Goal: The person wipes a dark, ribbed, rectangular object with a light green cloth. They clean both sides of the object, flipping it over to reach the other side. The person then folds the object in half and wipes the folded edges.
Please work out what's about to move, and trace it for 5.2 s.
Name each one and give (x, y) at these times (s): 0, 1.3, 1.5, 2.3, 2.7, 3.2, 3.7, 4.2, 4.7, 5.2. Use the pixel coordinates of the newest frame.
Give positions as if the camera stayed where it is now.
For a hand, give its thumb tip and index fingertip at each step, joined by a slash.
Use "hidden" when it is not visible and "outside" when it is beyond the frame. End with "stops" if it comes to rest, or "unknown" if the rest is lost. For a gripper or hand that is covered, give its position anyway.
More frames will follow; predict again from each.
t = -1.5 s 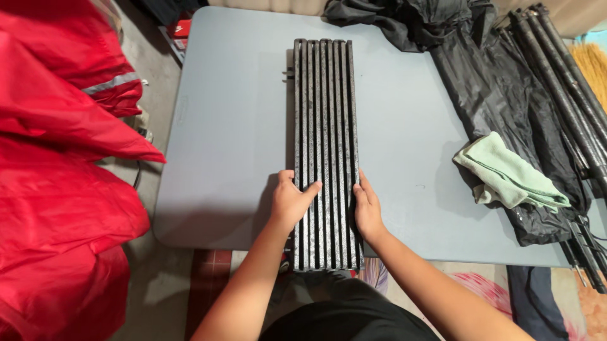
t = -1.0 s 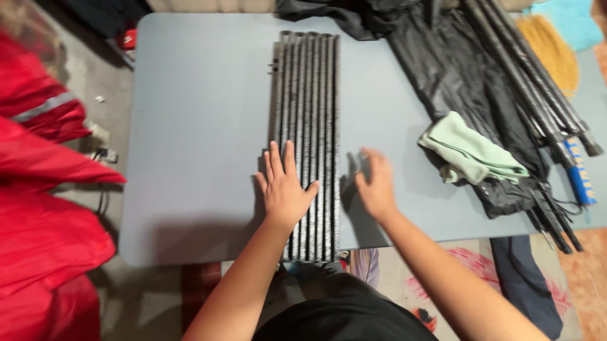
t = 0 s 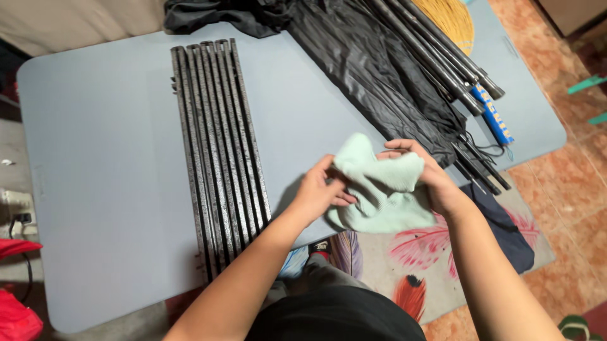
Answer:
dark folded slatted tabletop: (220, 156) (220, 156) (220, 156) (220, 156) (220, 156) (226, 151) (222, 139) (218, 138) (215, 141) (195, 145)
light green cloth: (379, 187) (243, 185) (231, 204) (218, 192) (234, 235) (212, 236) (196, 208) (188, 212) (181, 226) (147, 248)
left hand: (346, 179)/(348, 165) (207, 166)/(219, 154) (204, 195)/(206, 179) (188, 197)/(187, 171) (195, 224)/(203, 228) (207, 233)/(182, 203) (270, 256)/(197, 232) (258, 246)/(270, 235) (272, 240)/(270, 242) (236, 262)/(158, 248)
right hand: (404, 170)/(390, 148) (329, 160)/(299, 165) (277, 186)/(272, 174) (286, 174)/(278, 158) (300, 178)/(295, 191) (245, 245)/(213, 238) (220, 206)/(202, 181) (218, 214)/(191, 194) (227, 227)/(193, 208) (194, 237)/(177, 213)

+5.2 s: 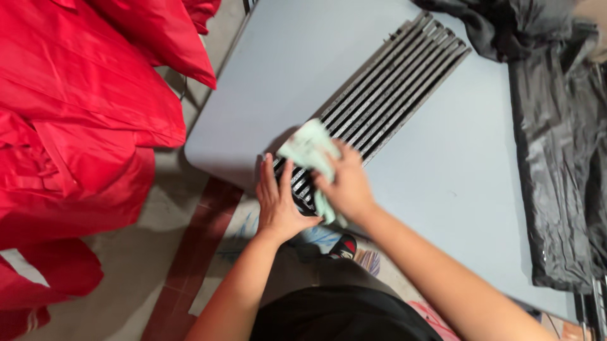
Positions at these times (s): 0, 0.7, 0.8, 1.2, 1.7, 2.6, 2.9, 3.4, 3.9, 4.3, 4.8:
dark folded slatted tabletop: (372, 109) (366, 103) (367, 114) (361, 113) (383, 102) (364, 107) (369, 103) (369, 103) (369, 103) (369, 103) (377, 98)
light green cloth: (315, 159) (343, 117) (299, 150) (376, 111) (330, 128) (399, 82) (425, 75) (464, 66) (411, 82) (439, 68) (336, 111)
left hand: (319, 219)/(287, 159) (297, 213)/(269, 151) (289, 214)/(264, 149) (282, 205)/(265, 137) (313, 141)/(283, 110) (318, 128)/(310, 95) (320, 126)/(317, 95) (322, 124)/(321, 95) (321, 125)/(320, 94) (323, 126)/(321, 94) (265, 121)/(254, 99)
right hand: (316, 175)/(320, 147) (339, 148)/(348, 113) (297, 181)/(292, 148) (371, 138)/(376, 112) (314, 158)/(307, 132) (386, 117)/(390, 84) (410, 103)/(418, 73) (447, 91)/(460, 58) (400, 120)/(398, 83) (434, 90)/(448, 57) (335, 144)/(328, 119)

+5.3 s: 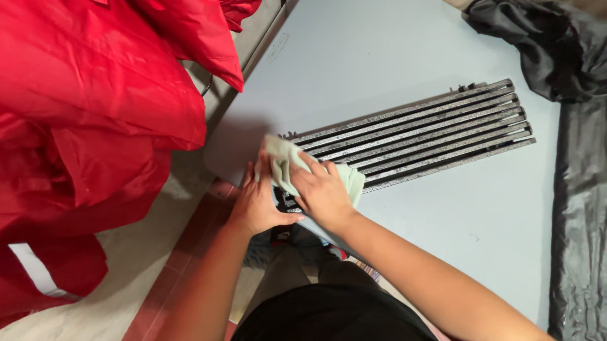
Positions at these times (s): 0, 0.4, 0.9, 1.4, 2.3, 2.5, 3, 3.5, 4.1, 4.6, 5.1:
dark folded slatted tabletop: (400, 140) (398, 140) (405, 153) (412, 154) (404, 152) (410, 155) (409, 157) (402, 160) (399, 146) (423, 156) (403, 139)
light green cloth: (305, 172) (316, 176) (426, 143) (440, 141) (552, 211) stops
left hand: (299, 220)/(266, 152) (297, 220)/(269, 149) (298, 222)/(278, 145) (297, 214)/(305, 143) (310, 213)/(313, 138) (325, 210)/(339, 138) (323, 204)/(352, 138) (350, 195)/(341, 128) (346, 148)/(334, 150) (366, 171)/(362, 165) (373, 142)/(395, 160)
right hand: (303, 195)/(291, 171) (315, 199)/(291, 168) (413, 165)/(414, 131) (426, 161)/(420, 132) (476, 168)/(504, 117) (428, 197)/(418, 120) (400, 184)/(414, 121) (410, 186)/(403, 184) (417, 172)/(418, 154) (453, 171)/(442, 158) (380, 177)/(405, 144)

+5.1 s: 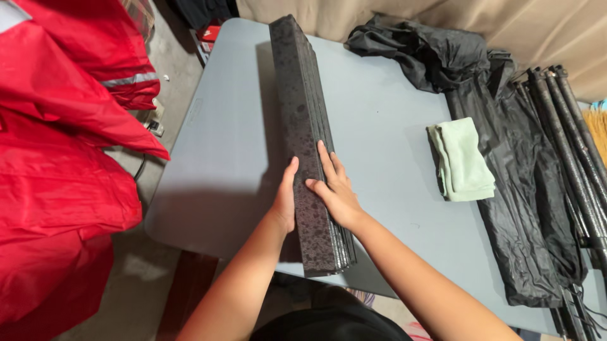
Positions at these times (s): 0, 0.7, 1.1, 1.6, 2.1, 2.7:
dark folded slatted tabletop: (311, 147) (314, 149) (331, 147) (328, 143) (321, 145) (323, 147)
light green cloth: (461, 160) (461, 160) (461, 160) (458, 153) (391, 142) (303, 205)
left hand: (293, 158)/(324, 165) (285, 158)/(278, 142) (300, 153)/(291, 140) (349, 199)/(340, 150) (331, 187)/(317, 148) (236, 184)/(267, 171)
right hand: (312, 185)/(325, 148) (317, 196)/(353, 168) (342, 190)/(340, 175) (421, 162)/(446, 133) (392, 164)/(391, 139) (310, 222)/(288, 198)

